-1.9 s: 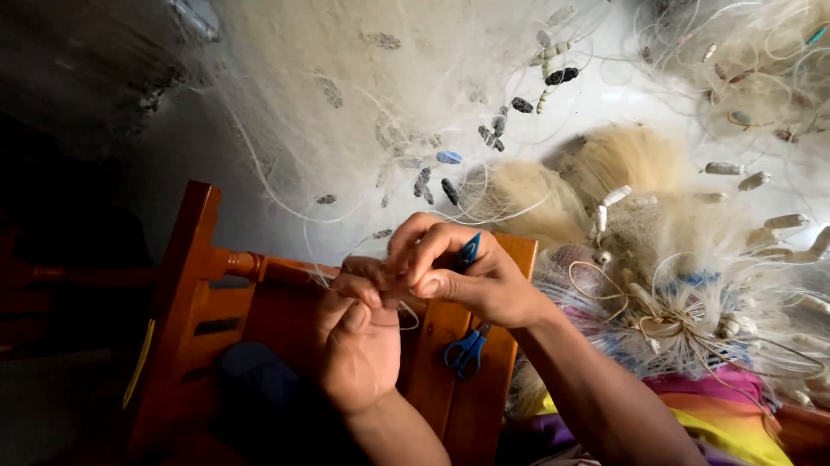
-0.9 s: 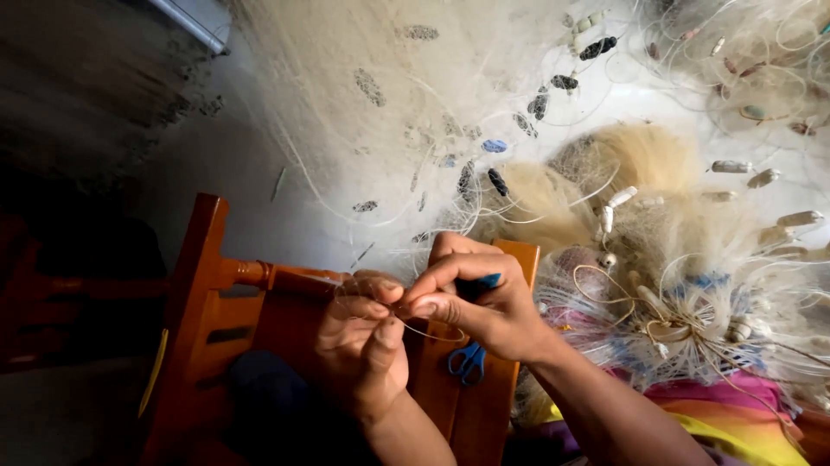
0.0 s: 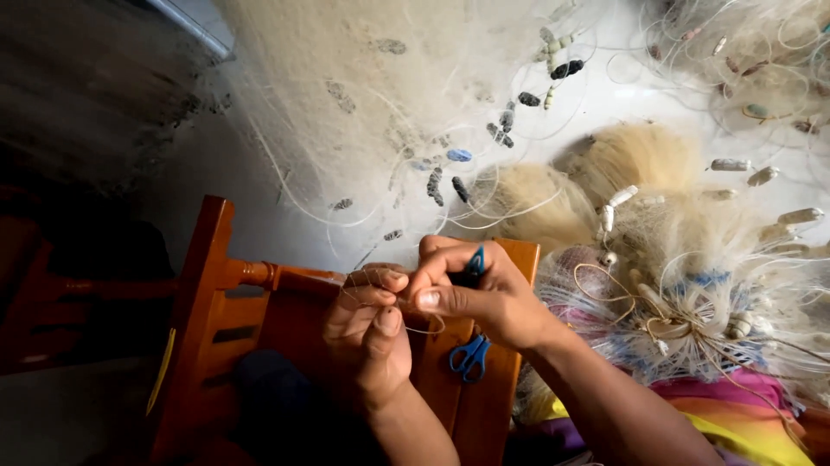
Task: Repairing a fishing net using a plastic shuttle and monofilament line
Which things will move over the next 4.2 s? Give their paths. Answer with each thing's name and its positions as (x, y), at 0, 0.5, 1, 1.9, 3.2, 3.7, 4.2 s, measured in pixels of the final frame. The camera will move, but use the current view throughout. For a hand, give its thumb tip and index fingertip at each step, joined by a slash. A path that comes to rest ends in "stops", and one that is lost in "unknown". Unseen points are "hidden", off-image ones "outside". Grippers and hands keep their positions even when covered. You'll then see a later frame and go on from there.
blue plastic netting shuttle: (473, 265) (466, 260) (482, 261) (376, 265) (407, 381) (394, 298) (430, 372)
white fishing net with dark sinkers: (386, 110) (372, 110) (360, 110) (347, 120) (330, 129) (337, 126) (347, 126)
left hand: (392, 316)/(390, 302) (389, 293)/(379, 291) (371, 303)/(334, 303) (356, 302)/(310, 299) (358, 295)/(321, 308) (366, 295)/(326, 306) (349, 298)/(308, 323)
right hand: (418, 299)/(415, 305) (408, 284)/(407, 290) (466, 281)/(431, 256) (374, 259)/(367, 249) (427, 397)/(402, 385) (391, 317)/(397, 270) (427, 351)/(443, 350)

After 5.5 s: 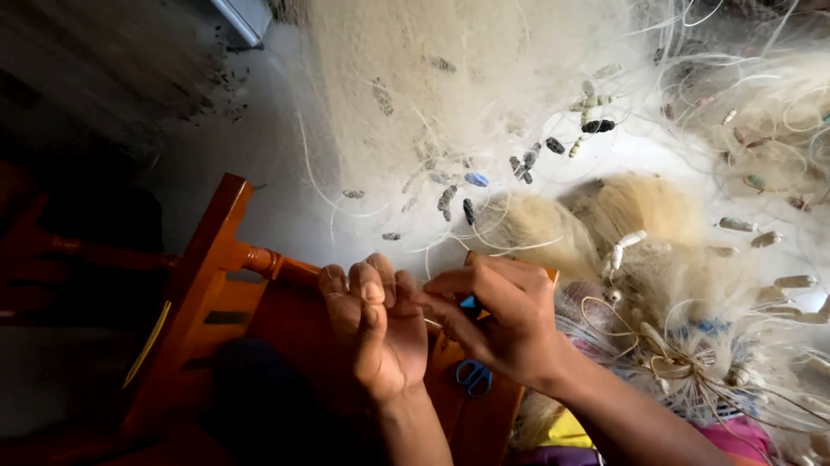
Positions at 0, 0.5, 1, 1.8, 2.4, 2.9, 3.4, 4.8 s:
blue plastic netting shuttle: (469, 306) (457, 275) (422, 335) (423, 271) (422, 279) (417, 297) (439, 267) (470, 285)
white fishing net with dark sinkers: (434, 116) (420, 116) (410, 123) (437, 131) (444, 131) (447, 120) (444, 112) (459, 145)
left hand: (380, 306)/(347, 290) (381, 307)/(341, 277) (398, 307)/(346, 290) (379, 295)/(367, 293) (389, 295)/(372, 294) (397, 282)/(378, 271) (395, 282)/(373, 276) (371, 309)/(366, 270)
right hand: (419, 301)/(434, 291) (401, 276)/(424, 270) (408, 366)/(402, 339) (419, 268)/(413, 249) (434, 260)/(426, 255) (408, 348)/(420, 270) (370, 356)/(359, 358) (445, 293)/(428, 258)

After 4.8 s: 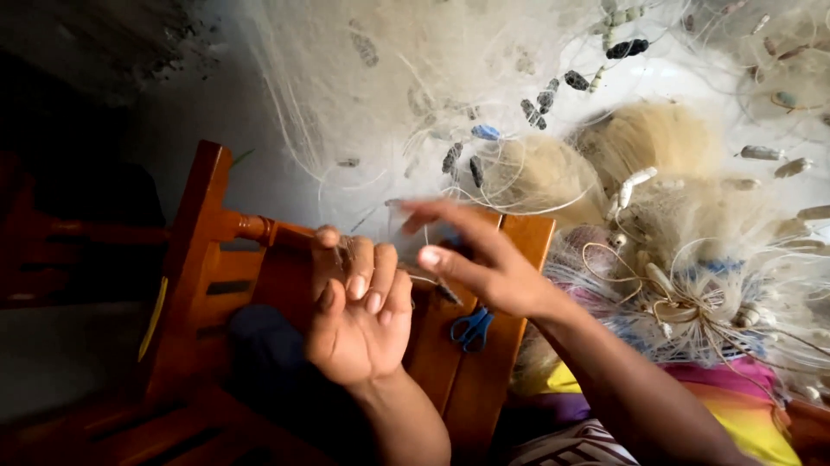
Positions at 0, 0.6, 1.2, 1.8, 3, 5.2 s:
blue plastic netting shuttle: (453, 249) (498, 268) (507, 244) (560, 309) (676, 278) outside
white fishing net with dark sinkers: (421, 84) (407, 80) (384, 63) (407, 42) (494, 122) (703, 344)
cream net bundle with white floats: (674, 243) (674, 243) (674, 243) (674, 243) (674, 243) (686, 291)
left hand: (336, 288)/(328, 244) (381, 258)/(337, 215) (422, 259)/(425, 246) (489, 319)/(448, 250) (540, 326)/(519, 321) (551, 360)/(559, 346)
right hand: (424, 261)/(405, 223) (448, 298)/(447, 282) (438, 279)/(446, 262) (503, 292)/(475, 263) (623, 290)/(605, 270) outside

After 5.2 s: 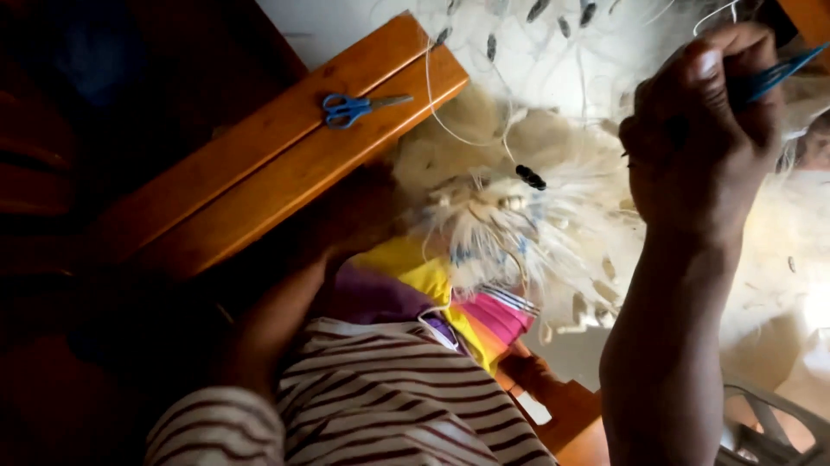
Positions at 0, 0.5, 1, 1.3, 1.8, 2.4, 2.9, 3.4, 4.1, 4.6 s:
blue plastic netting shuttle: (765, 80) (700, 27) (617, 40) (624, 27) outside outside (601, 6) (530, 4) (555, 32) (547, 50)
white fishing net with dark sinkers: (519, 45) outside outside outside outside outside outside outside outside outside
cream net bundle with white floats: (499, 227) (464, 189) (502, 39) (492, 96) (466, 173) (462, 211) (494, 176) stops
left hand: (379, 222)/(392, 217) (354, 222)/(352, 223) (414, 95)/(412, 107) (496, 161)/(499, 161) (525, 263)/(526, 265) (460, 347)/(482, 342) (473, 293)/(457, 297) outside outside outside
right hand: (698, 48)/(704, 65) outside/(648, 14) (573, 21)/(576, 27) outside/(580, 5) outside outside outside outside (505, 7)/(512, 7) (500, 28)/(505, 31)

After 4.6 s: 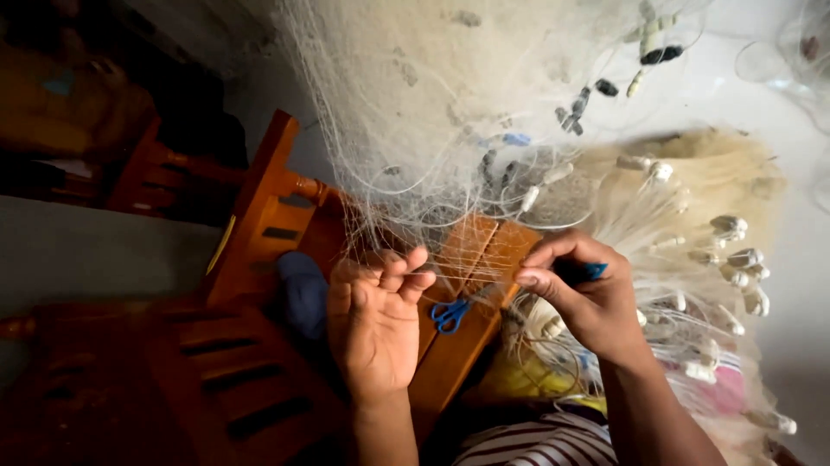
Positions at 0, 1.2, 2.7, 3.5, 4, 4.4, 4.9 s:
blue plastic netting shuttle: (582, 272) (622, 302) (565, 301) (562, 295) (566, 283) (565, 286) (553, 271)
white fishing net with dark sinkers: (441, 104) (503, 30) (418, 133) (447, 109) (459, 112) (447, 115) (438, 119)
left hand: (360, 289)/(375, 277) (459, 174)/(471, 165) (435, 336)/(384, 314) (439, 303)/(392, 282) (435, 298)/(394, 275) (435, 289)/(388, 281) (425, 310)/(397, 291)
right hand: (522, 277)/(530, 272) (547, 299)/(555, 294) (508, 318)/(512, 312) (512, 314)/(516, 306) (516, 302)/(521, 295) (513, 304)/(518, 300) (503, 277)/(510, 275)

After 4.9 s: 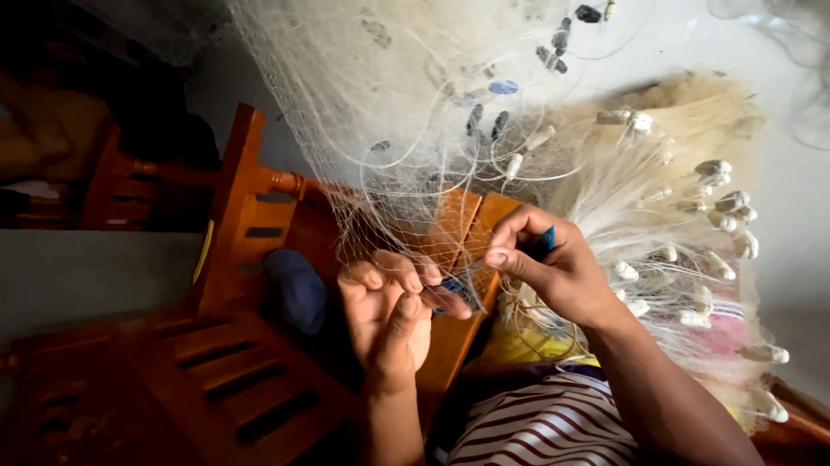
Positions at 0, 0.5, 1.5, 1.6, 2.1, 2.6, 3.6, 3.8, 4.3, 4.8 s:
blue plastic netting shuttle: (541, 243) (547, 239) (446, 272) (447, 272) (436, 287) (500, 291) (389, 304) (389, 339) (428, 337) hidden
white fishing net with dark sinkers: (402, 97) (393, 99) (395, 98) (393, 101) (397, 94) (400, 81) (418, 91) (417, 104) (394, 140) (373, 147)
left hand: (413, 301)/(381, 285) (434, 304)/(384, 282) (439, 294)/(394, 282) (441, 297)/(397, 281) (432, 337)/(398, 281) (362, 289)/(351, 286) (336, 292)/(363, 286) (359, 298)/(376, 286) (409, 342)/(348, 348) (408, 341)/(350, 351)
right hand: (490, 256)/(497, 252) (493, 247)/(500, 242) (459, 284)/(465, 267) (458, 288)/(462, 269) (432, 313)/(458, 307) (449, 347)/(464, 345) (415, 273)/(388, 294) (416, 334)/(380, 340) (451, 341)/(418, 330) outside

